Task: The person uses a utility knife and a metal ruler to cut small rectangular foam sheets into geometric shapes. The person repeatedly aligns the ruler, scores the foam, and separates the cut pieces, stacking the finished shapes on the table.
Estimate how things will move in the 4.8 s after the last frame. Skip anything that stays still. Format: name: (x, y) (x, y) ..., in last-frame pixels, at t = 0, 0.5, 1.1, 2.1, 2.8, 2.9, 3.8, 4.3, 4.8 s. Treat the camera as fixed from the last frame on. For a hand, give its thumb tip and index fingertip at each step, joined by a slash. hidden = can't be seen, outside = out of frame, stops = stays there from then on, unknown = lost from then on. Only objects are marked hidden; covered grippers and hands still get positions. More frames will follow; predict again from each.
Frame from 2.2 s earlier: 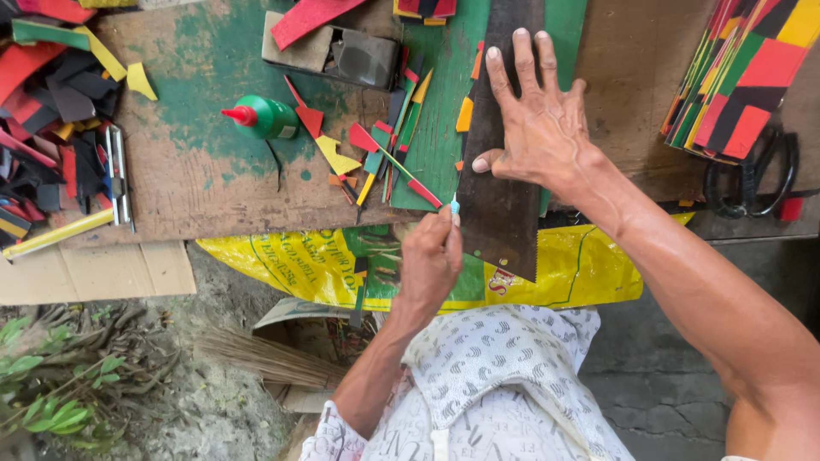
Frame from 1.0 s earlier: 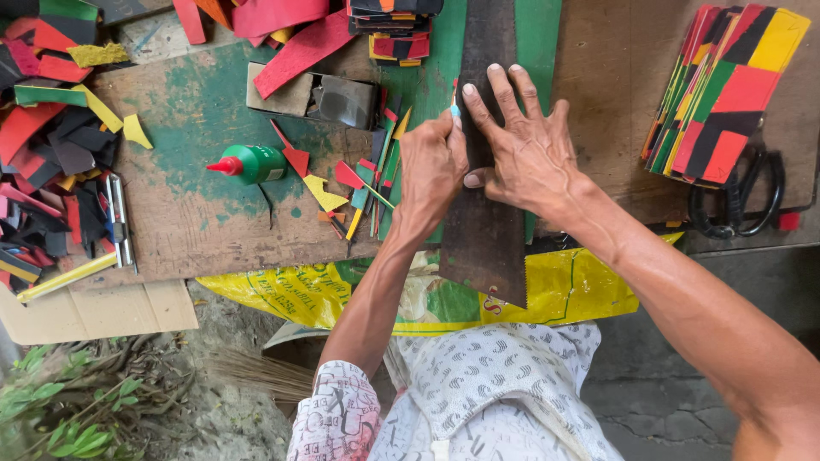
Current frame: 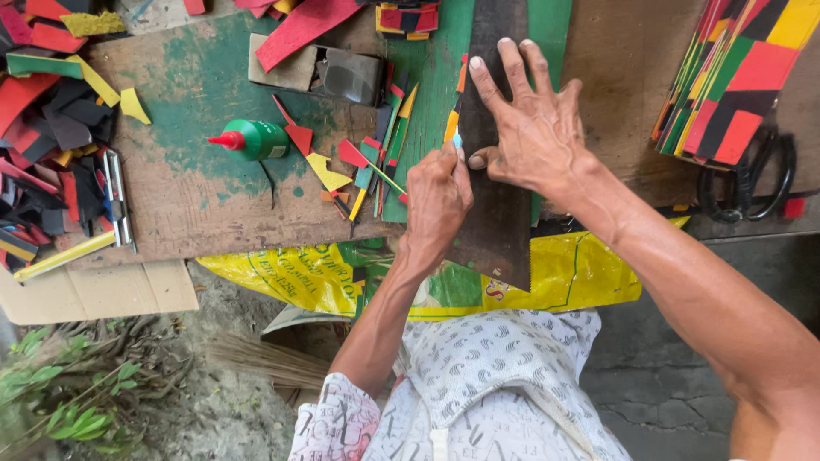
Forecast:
light blue utility knife: (457, 145) (453, 191) (451, 214) (458, 84) (459, 115) (458, 146) (452, 172) (448, 201) (449, 170)
left hand: (458, 160)/(459, 163) (451, 209)/(454, 198) (451, 228)/(454, 213) (458, 91)/(458, 81) (461, 129)/(460, 132) (459, 161)/(459, 157) (454, 184)/(457, 177) (448, 222)/(453, 212) (449, 183)/(447, 173)
right hand: (480, 167)/(477, 63) (479, 164)/(479, 58) (473, 173)/(481, 57) (477, 169)/(477, 62) (485, 166)/(478, 60) (481, 167)/(480, 58) (471, 167)/(461, 72) (474, 172)/(459, 75) (470, 170)/(469, 66)

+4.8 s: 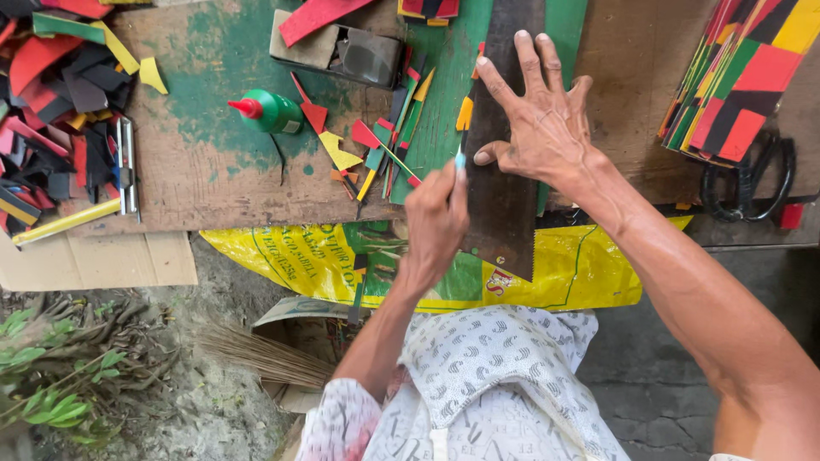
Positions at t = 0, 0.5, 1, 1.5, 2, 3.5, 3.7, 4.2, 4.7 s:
light blue utility knife: (460, 163) (463, 141) (463, 161) (460, 178) (417, 173) (435, 246) (408, 246) (356, 235) (390, 237)
dark metal saw blade: (506, 136) (503, 135) (509, 133) (506, 136) (504, 132) (502, 131) (486, 129) (432, 142) (474, 139)
patchwork foam sheet with orange stripes: hidden hidden hidden hidden hidden hidden hidden (491, 118) (657, 92)
left hand: (460, 175)/(458, 166) (466, 148)/(464, 153) (465, 169)/(464, 172) (460, 201)/(457, 192) (423, 186)/(426, 177) (460, 240)/(451, 239) (428, 228)/(428, 220) (367, 211)/(371, 209) (411, 221)/(416, 221)
right hand: (480, 168)/(484, 67) (481, 166)/(489, 59) (480, 162)/(473, 74) (479, 165)/(470, 75) (481, 157)/(470, 80) (521, 99)/(536, 32) (549, 78)/(550, 33) (503, 129)/(526, 51) (703, 90)/(763, 31)

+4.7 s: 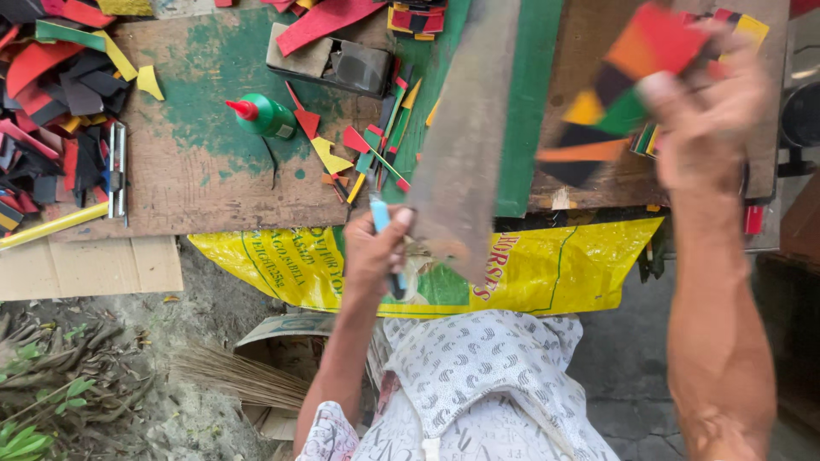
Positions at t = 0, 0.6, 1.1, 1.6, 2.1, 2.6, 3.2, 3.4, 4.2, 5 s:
light blue utility knife: (384, 230) (410, 151) (349, 136) (357, 91) (359, 83) (357, 91) (373, 96) (377, 100) (359, 138) (354, 136)
dark metal saw blade: (468, 134) (494, 114) stops
patchwork foam sheet with orange stripes: (621, 96) (692, 87) (708, 97) stops
patchwork foam sheet with protruding green patch: hidden hidden outside outside outside outside outside outside (529, 109) (505, 127)
thin orange, black and yellow foam strip: (433, 113) (433, 113) (390, 128) stops
thin green foam strip with red ends: (382, 159) (357, 145) (368, 195) (351, 181) stops
left hand: (406, 215)/(410, 217) (428, 151)/(411, 155) (360, 137)/(344, 121) (361, 103)/(360, 107) (365, 99)/(360, 93) (358, 103)/(353, 93) (365, 101)/(360, 94) (361, 99)/(362, 104) (354, 99)/(369, 124) (347, 95)/(357, 119)
right hand: (657, 97)/(699, 50) (654, 115)/(694, 71) (475, 18)/outside outside outside outside outside outside (542, 69)/(558, 38) (515, 118)/(540, 72)

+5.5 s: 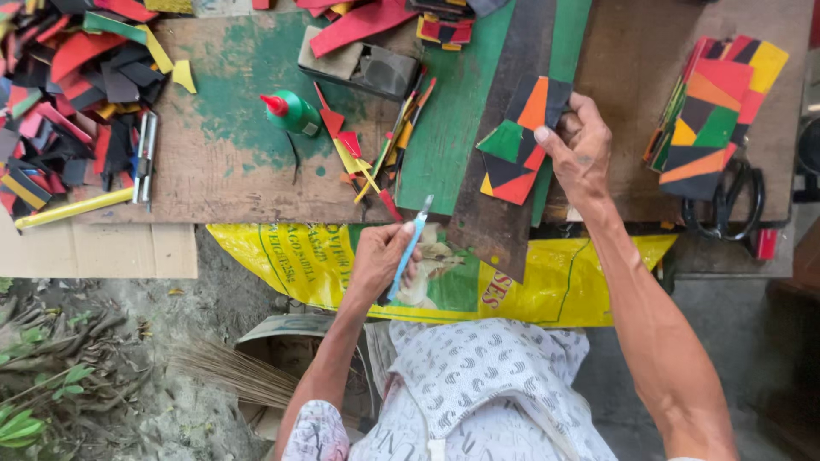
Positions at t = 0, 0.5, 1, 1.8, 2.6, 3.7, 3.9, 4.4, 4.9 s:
light blue utility knife: (407, 254) (421, 253) (425, 245) (402, 266) (384, 238) (447, 260) (444, 262) (446, 252) (445, 247)
dark metal saw blade: (510, 134) (510, 134) (481, 145) (441, 138) (437, 144) (515, 166) (511, 164) stops
patchwork foam sheet with protruding green patch: (523, 141) (578, 160) (599, 179) (563, 149) (495, 142) (476, 135) stops
left hand: (411, 225)/(418, 242) (444, 244)/(439, 256) (433, 222)/(433, 233) (398, 245)/(421, 227) (386, 217)/(406, 201) (470, 255)/(473, 247) (467, 254)/(469, 246) (466, 240)/(467, 236) (466, 237)/(469, 236)
right hand: (538, 129)/(553, 96) (604, 144)/(623, 111) (623, 164)/(643, 132) (593, 129)/(609, 92) (501, 208)/(515, 148) (546, 121)/(566, 88) (510, 129)/(527, 89) (503, 133)/(513, 101) (501, 136)/(510, 99)

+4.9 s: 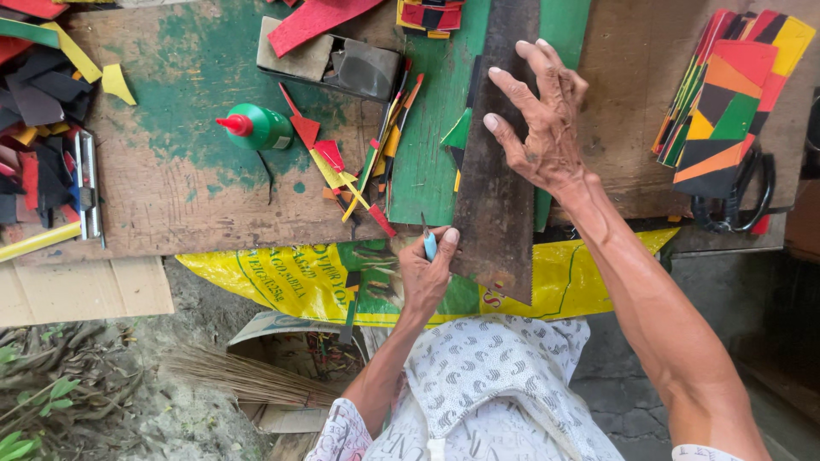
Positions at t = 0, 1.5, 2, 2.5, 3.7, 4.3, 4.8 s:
light blue utility knife: (430, 246) (431, 246) (430, 244) (432, 244) (430, 241) (429, 244) (429, 149)
dark metal saw blade: (501, 151) (501, 154) (500, 156) (499, 155) (496, 152) (496, 154) (492, 128)
left hand: (453, 234)/(455, 230) (454, 232)/(458, 235) (451, 231)/(458, 236) (452, 228)/(456, 246) (450, 225)/(450, 249) (451, 228)/(449, 253) (430, 145)/(430, 122)
right hand: (486, 122)/(495, 75) (488, 117)/(493, 71) (488, 116)/(493, 71) (488, 117)/(492, 71) (472, 183)/(490, 68) (468, 183)/(488, 71) (468, 174)/(482, 69)

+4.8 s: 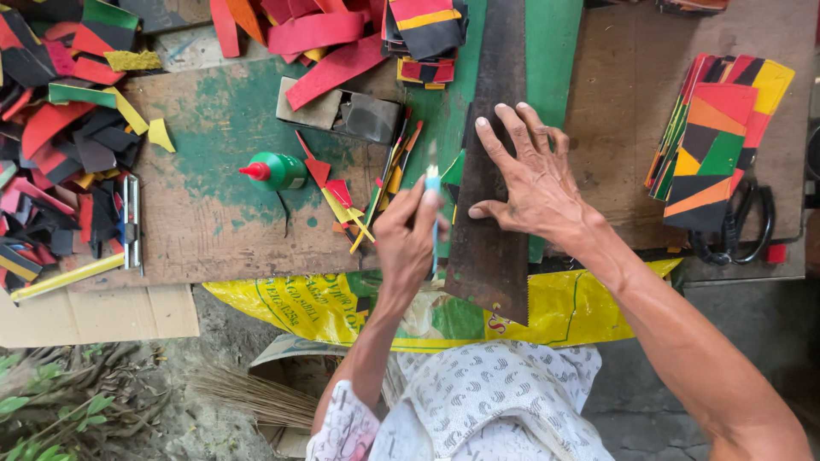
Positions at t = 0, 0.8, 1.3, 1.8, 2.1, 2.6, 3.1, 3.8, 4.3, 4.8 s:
light blue utility knife: (433, 199) (467, 133) (467, 133) (467, 135) (468, 137) (458, 202) (454, 249) (457, 161) (468, 133) (469, 141)
left hand: (434, 195)/(434, 174) (469, 136)/(471, 129) (467, 136)/(468, 132) (471, 139)/(468, 148) (469, 150)/(466, 156) (459, 211)/(459, 210) (456, 257)/(454, 246) (460, 166)/(462, 159) (471, 133)/(469, 135) (472, 140)/(469, 148)

